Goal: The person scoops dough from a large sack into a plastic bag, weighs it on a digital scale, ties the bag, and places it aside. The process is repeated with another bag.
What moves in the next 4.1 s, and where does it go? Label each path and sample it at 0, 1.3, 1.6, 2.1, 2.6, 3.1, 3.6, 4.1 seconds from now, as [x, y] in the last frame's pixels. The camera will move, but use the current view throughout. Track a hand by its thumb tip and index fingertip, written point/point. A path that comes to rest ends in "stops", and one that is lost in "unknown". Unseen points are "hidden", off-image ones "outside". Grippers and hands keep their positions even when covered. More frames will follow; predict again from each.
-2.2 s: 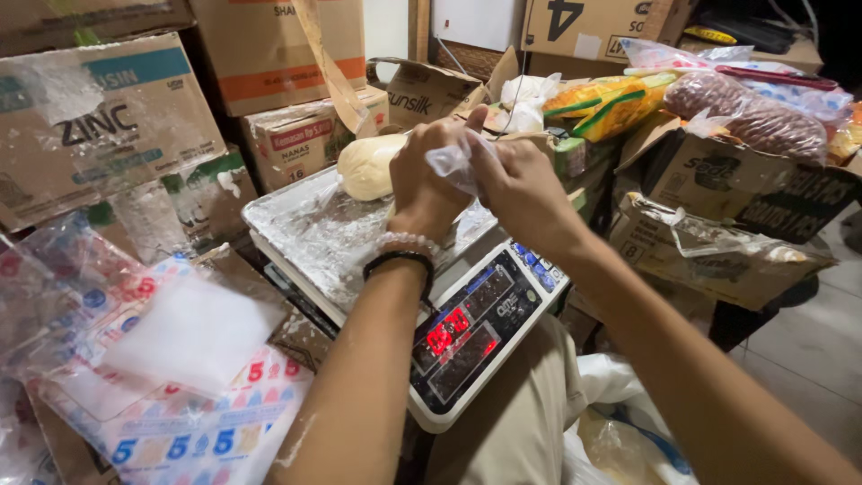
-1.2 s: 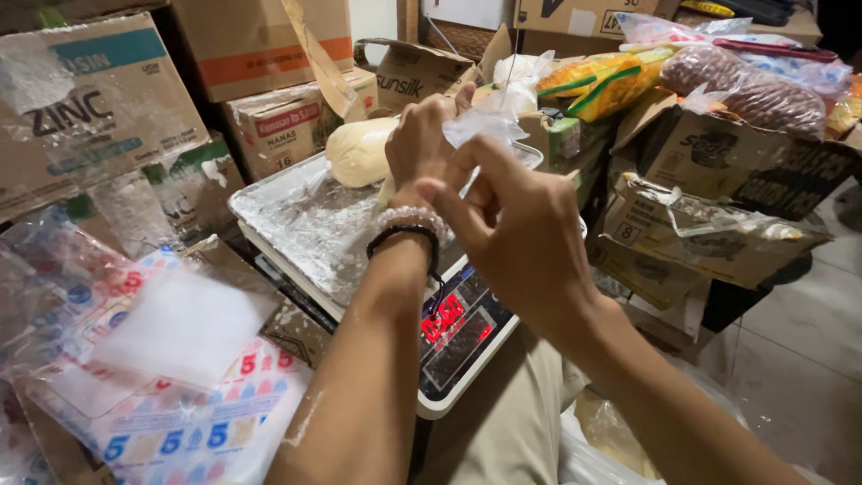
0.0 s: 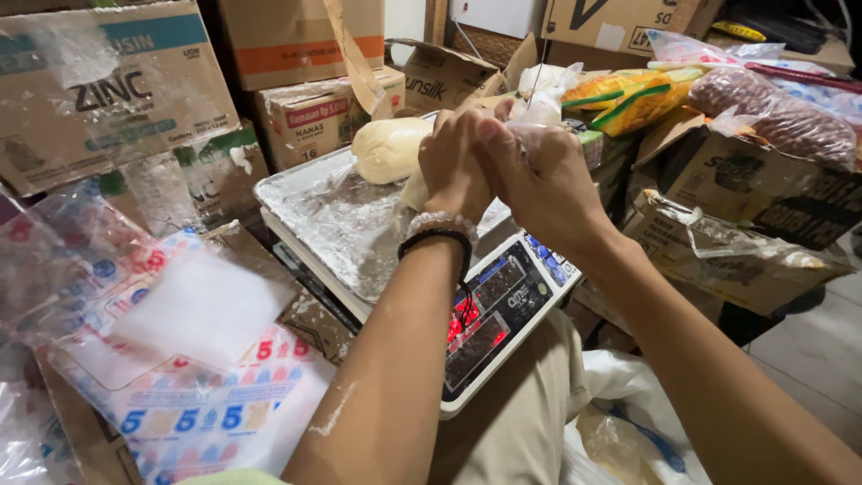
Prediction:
clear plastic bag of pale dough: [447, 175] [464, 178] [466, 179] [460, 179] [457, 182] [461, 177] [455, 177] [461, 173]
left hand: [510, 106]/[487, 132] [518, 105]/[497, 133] [521, 108]/[497, 136] [521, 120]/[497, 148] [526, 112]/[509, 130] [526, 102]/[501, 138] [523, 125]/[505, 138] [507, 139]/[500, 139]
right hand: [489, 126]/[497, 183] [559, 187]/[571, 123] [538, 170]/[532, 127] [531, 174]/[510, 142] [527, 144]/[546, 200] [549, 188]/[557, 186] [510, 159]/[507, 197] [546, 166]/[570, 224]

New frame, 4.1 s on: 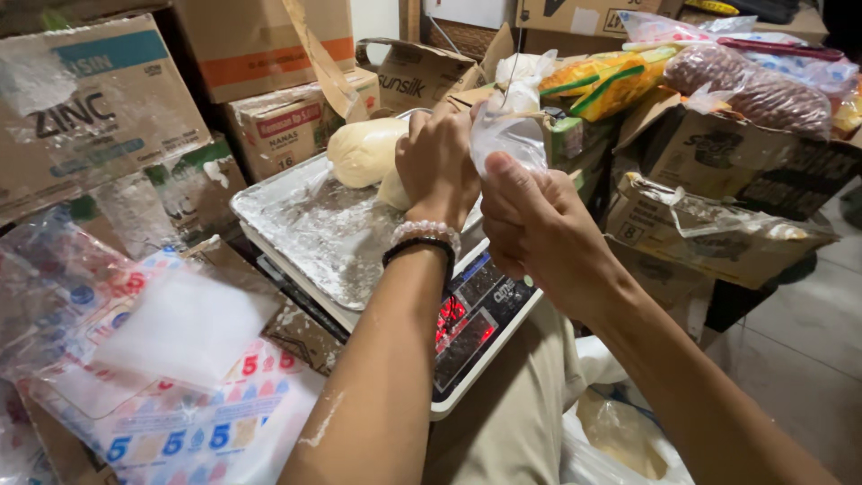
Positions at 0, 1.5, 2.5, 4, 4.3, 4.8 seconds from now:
left hand: [472, 138]/[466, 138] [489, 130]/[466, 146] [496, 129]/[478, 147] [459, 128]/[463, 158] [458, 115]/[445, 154] [478, 143]/[476, 157]
right hand: [500, 163]/[530, 219] [449, 160]/[485, 190] [483, 71]/[504, 117] [461, 209]/[478, 238] [481, 158]/[495, 198] [521, 106]/[519, 118]

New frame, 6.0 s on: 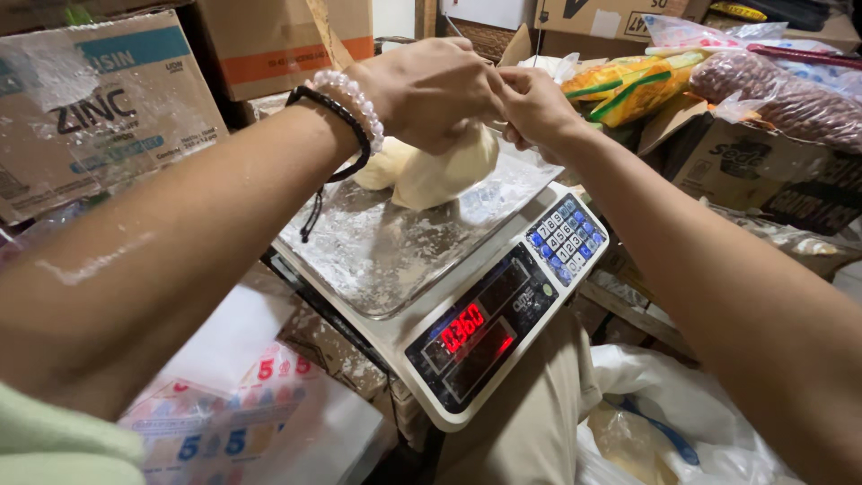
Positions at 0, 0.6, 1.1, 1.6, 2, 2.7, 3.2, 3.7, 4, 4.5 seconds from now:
left hand: [462, 117]/[477, 121] [487, 92]/[455, 99] [473, 103]/[460, 97] [473, 105]/[471, 112] [464, 120]/[464, 118] [445, 121]/[447, 118] [446, 107]/[440, 104] [447, 103]/[444, 103] [447, 106]/[443, 110] [442, 103]/[443, 114]
right hand: [484, 75]/[475, 94] [485, 85]/[474, 113] [480, 117]/[458, 139] [467, 122]/[433, 119] [496, 108]/[515, 61] [448, 120]/[495, 58] [451, 106]/[457, 73] [453, 97]/[458, 93] [452, 98]/[463, 96] [452, 102]/[467, 104]

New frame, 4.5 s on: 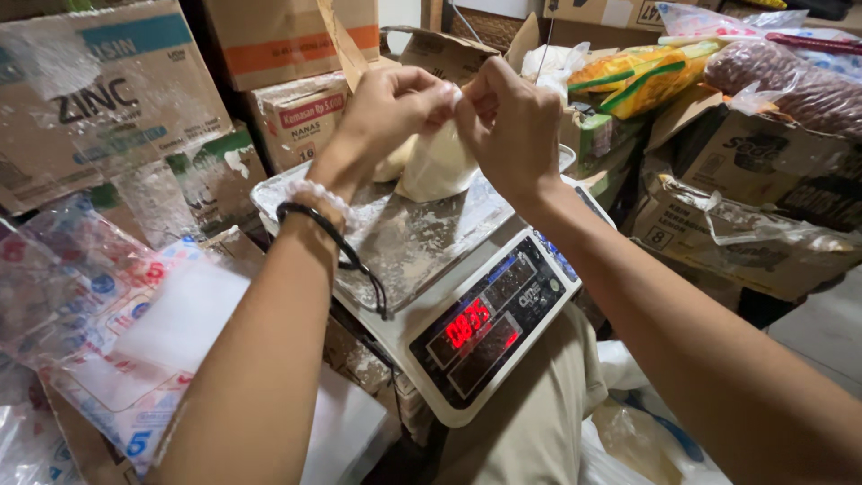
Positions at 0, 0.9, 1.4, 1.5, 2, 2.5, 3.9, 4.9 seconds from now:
clear plastic bag of pale dough: [439, 155] [435, 158] [437, 156] [440, 158] [450, 155] [465, 147] [464, 164] [459, 164]
left hand: [448, 96]/[448, 108] [442, 101]/[443, 75] [461, 79]/[449, 50] [466, 88]/[456, 61] [476, 109]/[485, 99] [484, 113]/[483, 108] [481, 126]/[482, 119] [479, 130]/[481, 138]
right hand: [458, 95]/[473, 98] [456, 105]/[451, 92] [461, 104]/[478, 107] [468, 102]/[479, 90] [487, 87]/[487, 94] [499, 65]/[507, 83] [482, 110]/[496, 148] [538, 75]/[503, 129]

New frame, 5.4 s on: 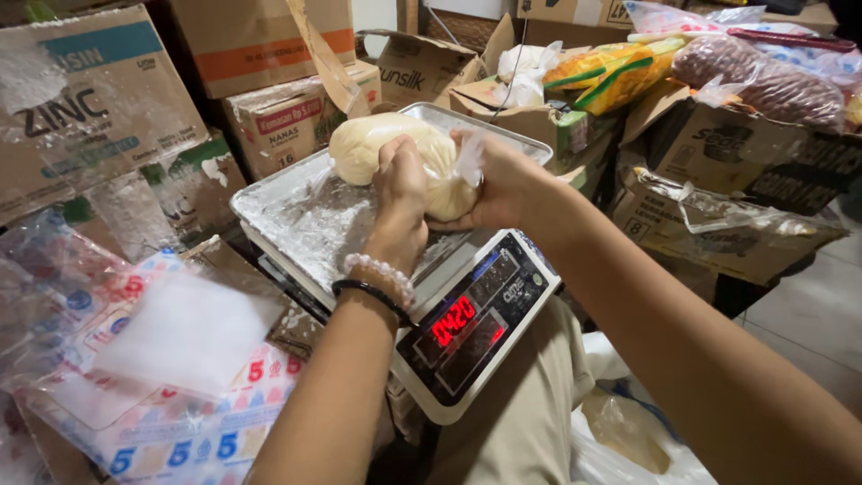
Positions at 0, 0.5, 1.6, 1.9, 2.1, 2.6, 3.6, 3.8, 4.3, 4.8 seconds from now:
clear plastic bag of pale dough: [444, 186] [455, 191] [542, 212] [578, 229] [609, 240] [672, 290] [764, 401] [790, 429] outside outside
left hand: [404, 133]/[410, 126] [424, 144]/[434, 134] [540, 171]/[554, 156] [589, 188]/[606, 174] [629, 204]/[644, 191] [711, 256]/[727, 247] [841, 357]/outside outside outside outside
right hand: [453, 131]/[422, 154] [462, 145]/[434, 158] [600, 177]/[559, 178] [653, 199]/[607, 195] [702, 219]/[647, 213] [779, 278]/[723, 262] outside outside outside outside

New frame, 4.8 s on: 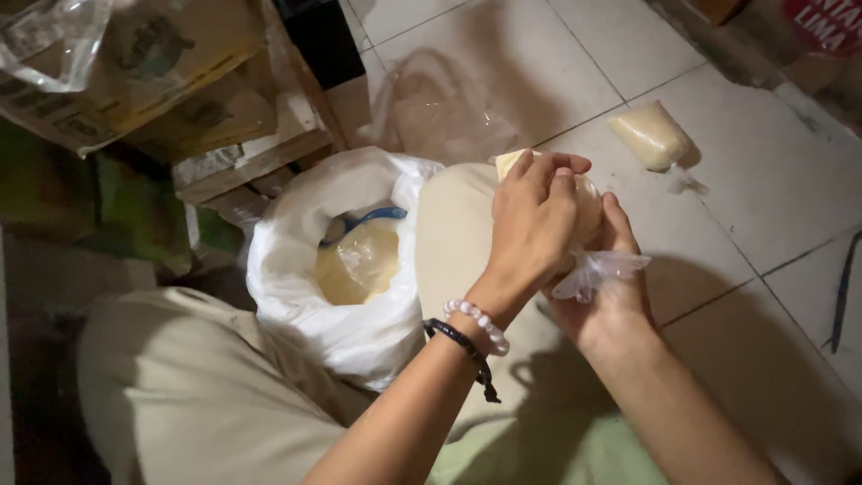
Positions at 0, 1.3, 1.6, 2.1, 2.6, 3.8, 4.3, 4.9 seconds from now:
clear plastic bag of pale dough: [571, 205] [619, 194] [619, 194] [619, 194] [619, 194] [619, 194] [619, 194] hidden
left hand: [561, 172]/[577, 169] [656, 141]/[671, 137] [606, 150]/[628, 148] [507, 182]/[530, 168] [374, 220]/[406, 200] outside outside outside
right hand: [614, 195]/[566, 191] [704, 142]/[636, 128] [652, 161]/[597, 143] [555, 193]/[531, 164] [435, 222]/[424, 182] outside outside outside

